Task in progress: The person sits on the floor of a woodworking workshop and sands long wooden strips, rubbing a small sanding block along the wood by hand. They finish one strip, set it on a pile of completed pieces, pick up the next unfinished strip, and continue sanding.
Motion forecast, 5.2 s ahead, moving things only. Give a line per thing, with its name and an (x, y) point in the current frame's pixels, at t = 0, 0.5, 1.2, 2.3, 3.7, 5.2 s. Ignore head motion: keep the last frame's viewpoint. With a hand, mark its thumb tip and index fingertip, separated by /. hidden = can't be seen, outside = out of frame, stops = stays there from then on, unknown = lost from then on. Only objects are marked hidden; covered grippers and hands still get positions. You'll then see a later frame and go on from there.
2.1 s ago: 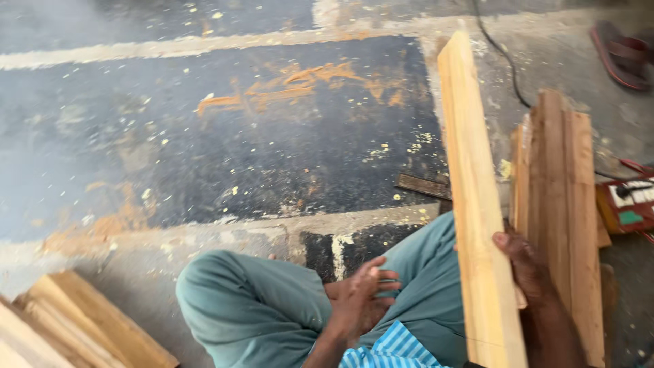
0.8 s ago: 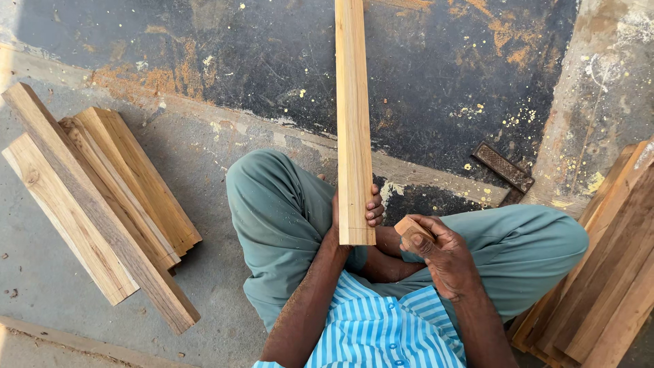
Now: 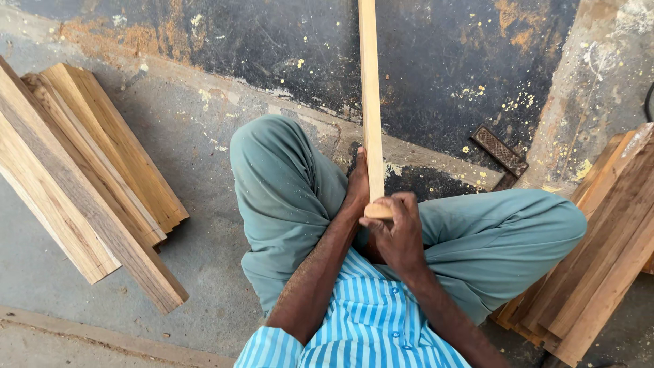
pale yellow wooden strip: (371, 92) (368, 84) (369, 87) (400, 198) (402, 136) (330, 71)
small wooden sanding block: (379, 211) (378, 197) (395, 177) (377, 90) (470, 55) (366, 190)
left hand: (358, 148)/(380, 167) (359, 145)/(381, 162) (362, 158)/(385, 169) (393, 152)/(359, 128) (404, 82)/(356, 50) (335, 138)/(361, 149)
right hand: (357, 219)/(377, 200) (359, 210)/(379, 193) (379, 163)/(399, 147) (361, 109)/(375, 97) outside/(436, 14) (349, 200)/(365, 175)

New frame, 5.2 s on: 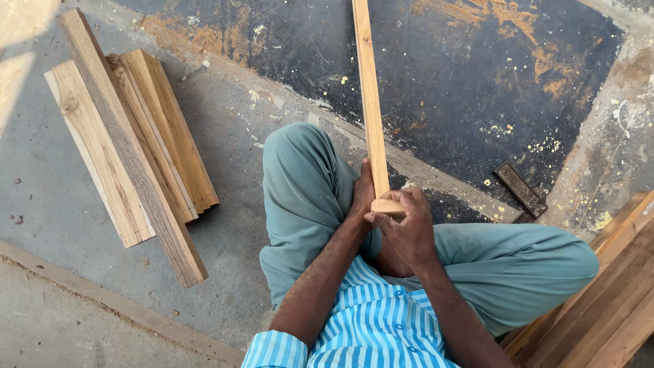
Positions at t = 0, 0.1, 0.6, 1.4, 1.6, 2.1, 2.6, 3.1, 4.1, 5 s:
pale yellow wooden strip: (370, 92) (370, 89) (374, 87) (374, 76) (371, 66) (398, 127) (415, 241) (409, 229) (409, 232) (377, 111)
small wooden sanding block: (388, 206) (387, 206) (386, 168) (386, 192) (385, 172) (439, 214) (482, 245) (382, 125) (386, 146) hidden
left hand: (364, 154)/(386, 168) (363, 151)/(386, 164) (370, 152)/(390, 154) (366, 151)/(392, 156) (368, 148)/(396, 155) (388, 174)/(391, 176) (412, 185)/(379, 161) (405, 186)/(376, 161) (408, 185)/(379, 163) (346, 34)/(337, 23)
right hand: (371, 213)/(389, 192) (369, 211)/(388, 190) (365, 193)/(387, 176) (360, 187)/(383, 169) (362, 171)/(385, 154) (409, 199)/(420, 191) (475, 231)/(465, 222) (361, 133)/(378, 117) (360, 137)/(377, 120) unknown

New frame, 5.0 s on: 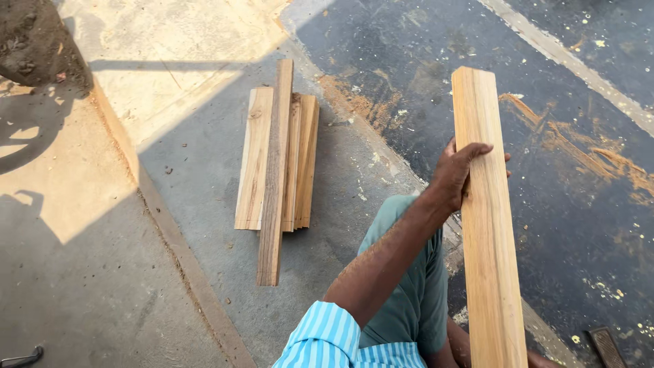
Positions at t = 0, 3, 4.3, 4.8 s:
pale yellow wooden strip: (487, 220) hidden (255, 165) (255, 165)
reddish-brown wooden strip: hidden outside (498, 216) (499, 206)
small wooden sanding block: hidden outside (466, 319) (472, 302)
left hand: (487, 150)/(477, 137) (405, 205)/(408, 186) (461, 261)/(472, 288) (463, 261)/(480, 285)

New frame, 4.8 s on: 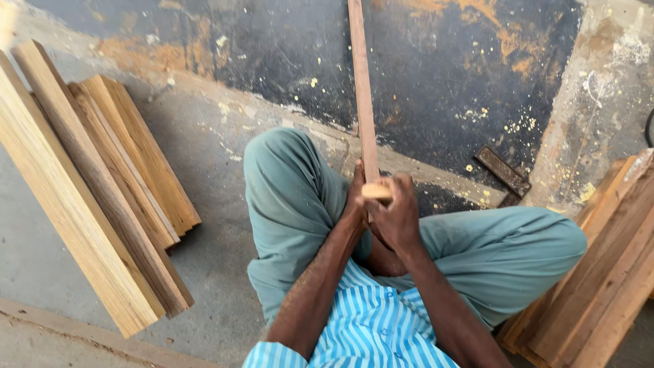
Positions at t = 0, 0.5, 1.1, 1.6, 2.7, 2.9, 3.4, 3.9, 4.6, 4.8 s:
reddish-brown wooden strip: (363, 87) (361, 89) (353, 76) (370, 114) (402, 238) (400, 234) (398, 231) (419, 124) (376, 99) (344, 88)
small wooden sanding block: (376, 191) (377, 194) (374, 183) (403, 203) (366, 141) (360, 127) (352, 115) (578, 86) (405, 229) (390, 227)
left hand: (359, 156)/(384, 167) (354, 155)/(380, 166) (351, 142)/(375, 150) (368, 169)/(384, 177) (392, 179)/(366, 165) (391, 183)/(365, 166) (391, 180)/(366, 165) outside/(379, 14) (373, 143)/(373, 130) (344, 151)/(367, 162)
right hand: (357, 208)/(379, 192) (357, 209)/(377, 192) (350, 193)/(374, 173) (382, 194)/(402, 187) (347, 148)/(363, 129) (341, 142)/(357, 124) (339, 125)/(355, 110) (552, 36)/(546, 53) (405, 190)/(423, 188) (377, 226)/(381, 204)

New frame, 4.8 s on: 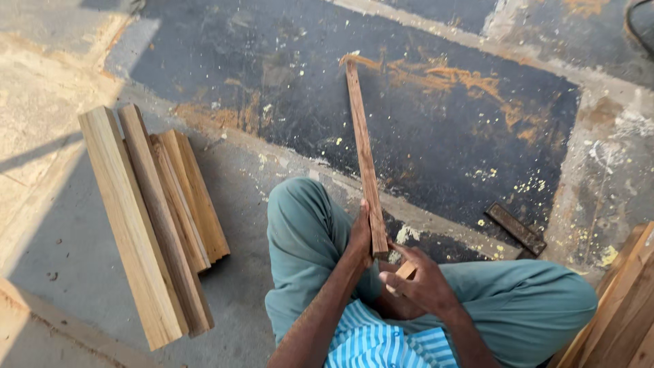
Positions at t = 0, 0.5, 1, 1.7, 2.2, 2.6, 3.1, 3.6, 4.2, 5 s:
reddish-brown wooden strip: (364, 148) (357, 145) (353, 141) (361, 139) (359, 139) (360, 139) (387, 174) (416, 282) (409, 268) (405, 259)
small wooden sanding block: (403, 274) (379, 241) (373, 229) (374, 217) (375, 228) (374, 199) (433, 252) (498, 296) (382, 189) (381, 143)
left hand: (362, 202)/(383, 213) (358, 202)/(382, 209) (357, 195)/(380, 199) (359, 196)/(382, 202) (358, 196)/(382, 202) (359, 198)/(379, 202) (384, 212)/(389, 216) (411, 229)/(379, 212) (408, 223)/(381, 205) (406, 229)/(377, 204)
right hand: (390, 271)/(394, 252) (372, 254)/(386, 237) (357, 237)/(373, 221) (357, 235)/(374, 223) (358, 232)/(375, 219) (359, 203)/(375, 194) (409, 243)/(423, 242) (478, 281)/(476, 276) (357, 185)/(372, 173) (369, 149)/(381, 147)

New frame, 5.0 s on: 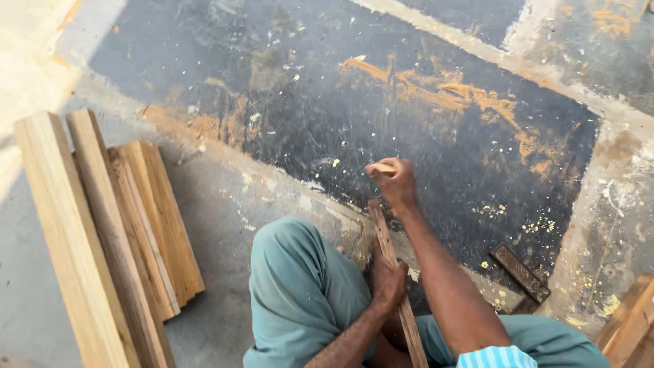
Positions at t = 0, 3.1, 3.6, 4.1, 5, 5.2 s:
reddish-brown wooden strip: (404, 307) hidden (117, 233) stops
pinkish wooden strip: hidden outside (518, 276) (394, 205) (403, 126) (400, 130)
small wooden sanding block: (384, 169) outside outside (413, 306) (413, 250) (420, 235)
right hand: (371, 176)/(384, 172) outside (529, 355)/(477, 306) (398, 263)/(383, 247) (398, 237)/(408, 232) (400, 233)/(406, 223)

